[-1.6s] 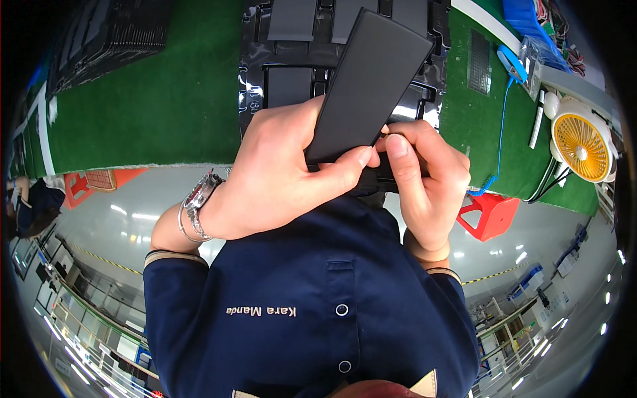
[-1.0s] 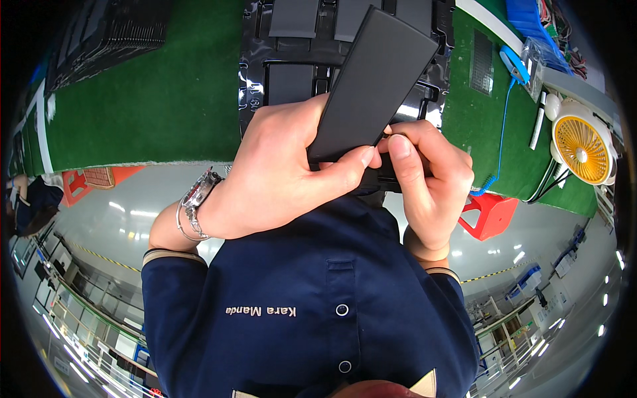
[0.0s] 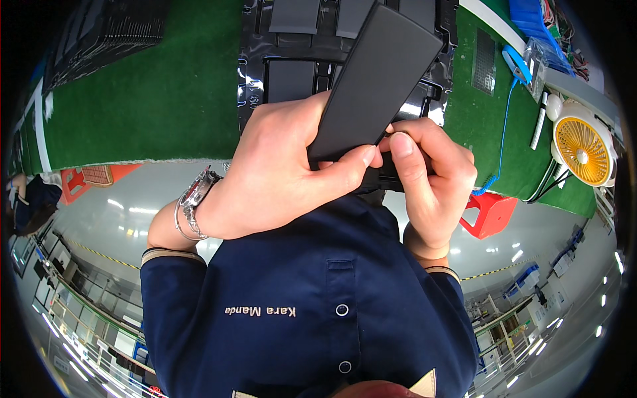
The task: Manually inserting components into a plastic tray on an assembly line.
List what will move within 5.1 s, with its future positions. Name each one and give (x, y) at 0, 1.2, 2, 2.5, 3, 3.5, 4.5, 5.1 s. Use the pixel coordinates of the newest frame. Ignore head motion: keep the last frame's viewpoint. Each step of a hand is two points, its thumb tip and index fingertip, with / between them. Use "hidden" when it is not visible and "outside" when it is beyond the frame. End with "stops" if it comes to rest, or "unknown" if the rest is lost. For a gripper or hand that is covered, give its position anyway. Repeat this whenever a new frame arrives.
flat black battery: (375, 84) (375, 83) (361, 80) (371, 80) (372, 80) (370, 81) (361, 88) (344, 99)
left hand: (366, 154)/(368, 127) (365, 153)/(359, 128) (363, 147)/(372, 129) (368, 146)/(373, 125) (366, 148)/(371, 127) (365, 148)/(370, 127) (376, 149)/(371, 89) (367, 165)/(357, 105)
right hand: (392, 133)/(386, 137) (385, 133)/(390, 135) (390, 135)/(385, 142) (390, 129)/(385, 139) (390, 128)/(385, 139) (388, 129)/(385, 140) (429, 134)/(430, 126) (387, 149)/(380, 149)

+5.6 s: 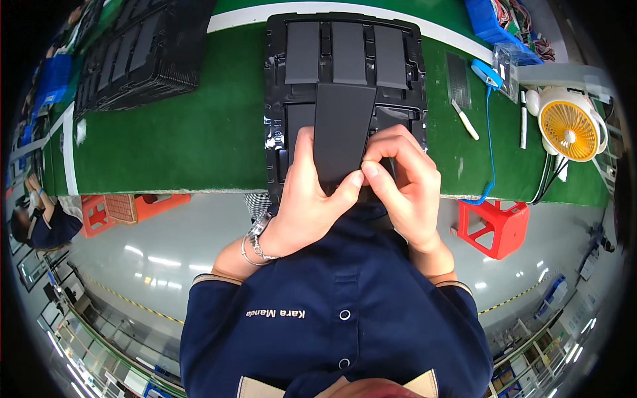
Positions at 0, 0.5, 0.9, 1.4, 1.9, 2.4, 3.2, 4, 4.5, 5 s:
flat black battery: (342, 134) (344, 130) (373, 159) (384, 161) (392, 145) (391, 137) (388, 119) stops
flat black battery: hidden hidden (351, 138) (351, 138) (351, 138) (345, 142) (335, 114) (340, 118) (339, 121) (367, 157)
left hand: (355, 171)/(335, 135) (365, 176)/(347, 135) (352, 156)/(379, 169) (363, 166)/(373, 186) (335, 165)/(347, 104) (316, 141)/(310, 118) (356, 165)/(341, 123) (358, 172)/(336, 129) (359, 171)/(336, 130) (356, 157)/(371, 197)
right hand: (365, 162)/(369, 160) (370, 162)/(369, 165) (402, 125)/(397, 123) (399, 136)/(391, 122) (412, 125)/(401, 106) (354, 180)/(346, 140) (365, 149)/(363, 149) (365, 150)/(360, 149) (362, 154)/(360, 153) (387, 124)/(394, 127)

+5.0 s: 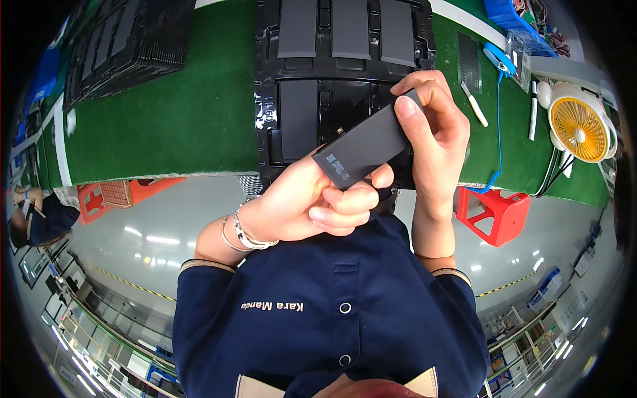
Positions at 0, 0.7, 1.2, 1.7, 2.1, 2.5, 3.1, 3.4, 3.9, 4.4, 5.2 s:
flat black battery: (368, 141) (350, 122) (349, 92) stops
flat black battery: (299, 118) (299, 117) (299, 115) (303, 102) (303, 102) (302, 101) (340, 134) (350, 143) (289, 123) (301, 116) hidden
flat black battery: (298, 25) (298, 25) (298, 25) (298, 25) (298, 25) (298, 25) (298, 25) (298, 25) (298, 25) (306, 19) (282, 113)
left hand: (356, 140)/(372, 186) (296, 163)/(301, 138) (298, 155)/(279, 97) (327, 150)/(311, 115) (326, 144)/(301, 112) (331, 147)/(306, 113) (320, 143)/(349, 156) (324, 135)/(391, 177) (283, 161)/(268, 111) (310, 164)/(309, 110) (321, 158)/(288, 95)
right hand: (391, 104)/(399, 108) (375, 90)/(367, 73) (362, 135)/(359, 129) (337, 140)/(340, 141) (337, 137)/(340, 133) (338, 131)/(336, 134) (360, 112)/(359, 80) (367, 104)/(382, 112) (345, 40)/(342, 21) outside (332, 142)/(332, 142)

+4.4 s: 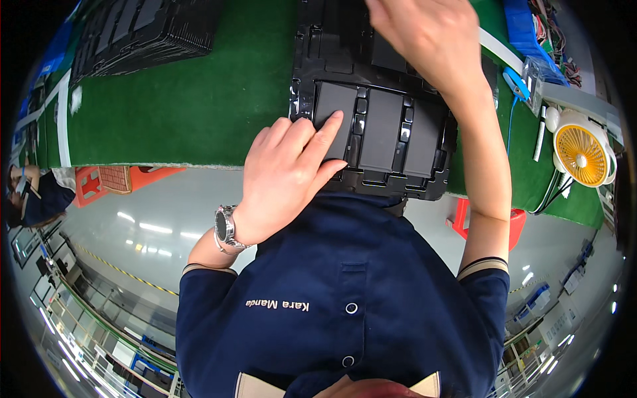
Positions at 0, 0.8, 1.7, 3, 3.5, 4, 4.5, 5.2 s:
flat black battery: (334, 119) hidden hidden (329, 137) stops
flat black battery: (356, 25) (327, 116) (340, 120) (371, 161) (334, 77) (348, 23) stops
flat black battery: (388, 56) (388, 56) (388, 56) (388, 56) (388, 56) (445, 46) (361, 82) (369, 93)
left hand: (335, 167)/(341, 115) (358, 165)/(329, 98) (362, 166)/(322, 93) (369, 152)/(409, 184) (307, 100)/(314, 62) (362, 57)/(371, 56) (381, 137)/(362, 77) (372, 144)/(349, 82)
right hand: (374, 5)/(383, 1) (371, 150)/(369, 150) (368, 156)/(375, 151) (391, 123)/(396, 128) (419, 62)/(422, 37) (438, 46)/(445, 33) (397, 123)/(393, 124) (396, 132)/(391, 133)

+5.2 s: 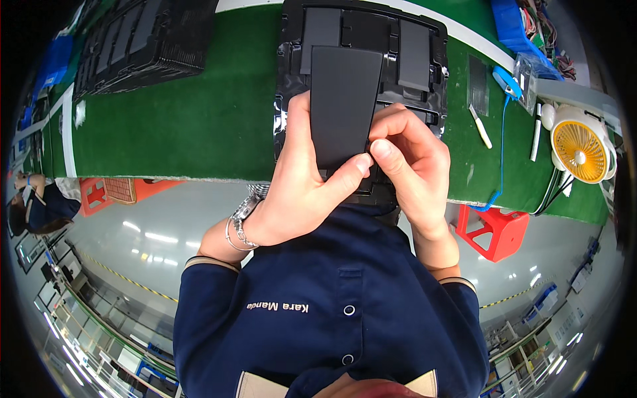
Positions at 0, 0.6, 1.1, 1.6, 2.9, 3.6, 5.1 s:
flat black battery: (343, 106) (370, 149) (368, 62) (373, 24) stops
flat black battery: (414, 55) (414, 55) (413, 57) (385, 79) (373, 99) (393, 132) (417, 56)
left hand: (354, 155)/(328, 96) (370, 154)/(404, 182) (351, 76)/(354, 54) (364, 79)/(386, 76) (377, 149)/(359, 92) (386, 136)/(399, 161) (301, 162)/(299, 107)
right hand: (373, 143)/(370, 143) (394, 109)/(399, 113) (416, 74)/(421, 46) (398, 131)/(403, 127) (391, 130)/(393, 138) (416, 95)/(414, 93) (426, 89)/(432, 57)

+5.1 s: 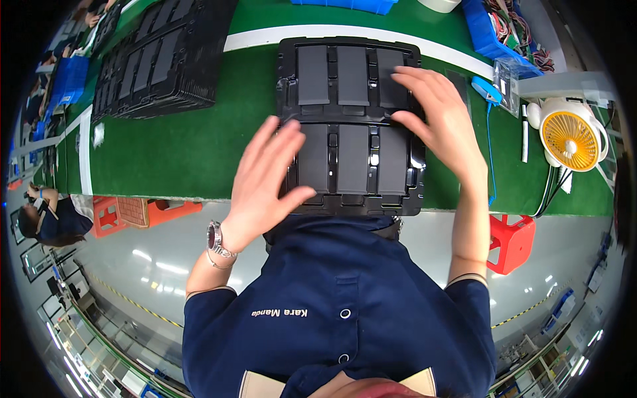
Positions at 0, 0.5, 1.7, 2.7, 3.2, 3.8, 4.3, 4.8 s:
black plastic tray with six batteries: (149, 50) (149, 50) (159, 41) (350, 112) stops
small white-handled blade tool: (464, 136) (464, 136) (472, 141) (421, 140) (390, 119) (357, 99) (357, 99) (361, 114)
clear sheet of black stickers: (459, 90) (459, 90) (459, 90) (384, 99) (334, 117) (330, 126) (331, 126) (334, 134)
left hand: (301, 182)/(296, 134) (297, 169)/(267, 120) (117, 85)/(116, 78) (357, 100)/(370, 80) (334, 92)/(346, 85) (340, 106)/(342, 100) (340, 105)/(344, 100) (340, 115)/(342, 109)
right hand: (405, 108)/(406, 78) (416, 129)/(425, 104) (475, 143)/(475, 140) (393, 118)/(410, 82) (375, 93)/(384, 78) (354, 104)/(360, 103) (355, 106)/(361, 103) (358, 118)/(365, 120)

